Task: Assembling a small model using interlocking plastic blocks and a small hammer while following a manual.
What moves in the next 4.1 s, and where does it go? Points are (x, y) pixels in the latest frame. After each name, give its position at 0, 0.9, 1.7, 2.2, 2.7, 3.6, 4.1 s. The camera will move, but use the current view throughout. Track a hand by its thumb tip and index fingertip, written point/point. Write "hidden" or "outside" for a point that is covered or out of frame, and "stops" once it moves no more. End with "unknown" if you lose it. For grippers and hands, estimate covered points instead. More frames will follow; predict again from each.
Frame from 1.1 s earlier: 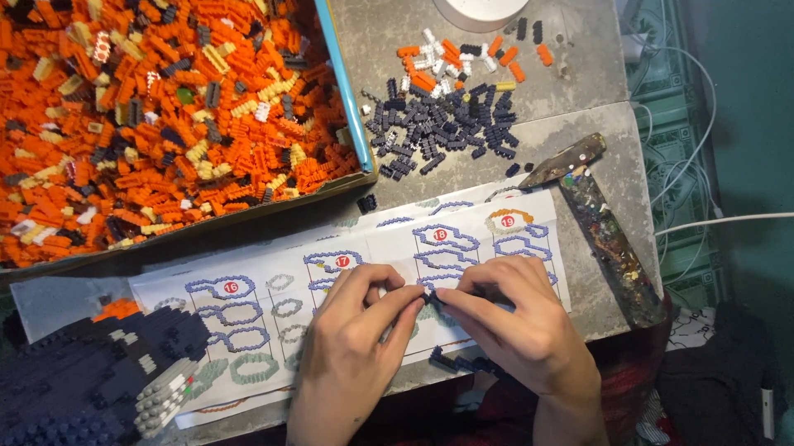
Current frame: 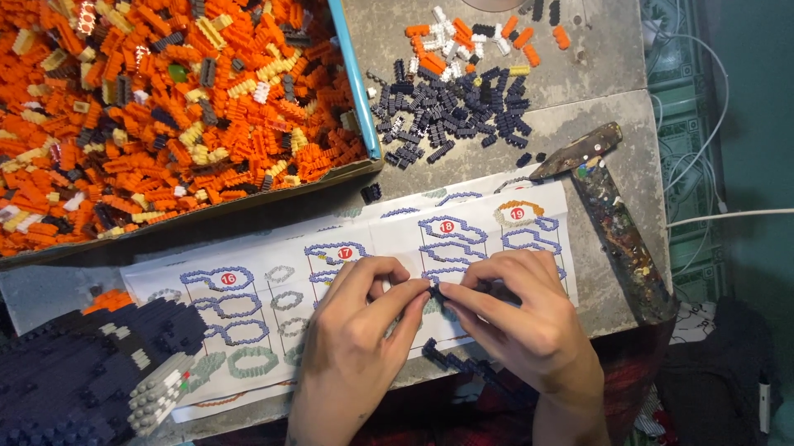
small navy block assembly: (438, 286) (447, 291) (453, 294) (458, 298) (463, 299) (466, 283) (483, 277)
long dark navy block strip: (462, 364) (462, 364) (462, 364) (462, 364) (462, 364) (496, 361) (497, 352)
right hand: (454, 298)/(443, 285) (447, 312)/(440, 286) (465, 303)/(467, 288) (468, 306)/(471, 298) (472, 307)/(478, 302) (475, 300)/(479, 285) (496, 276)/(490, 264)

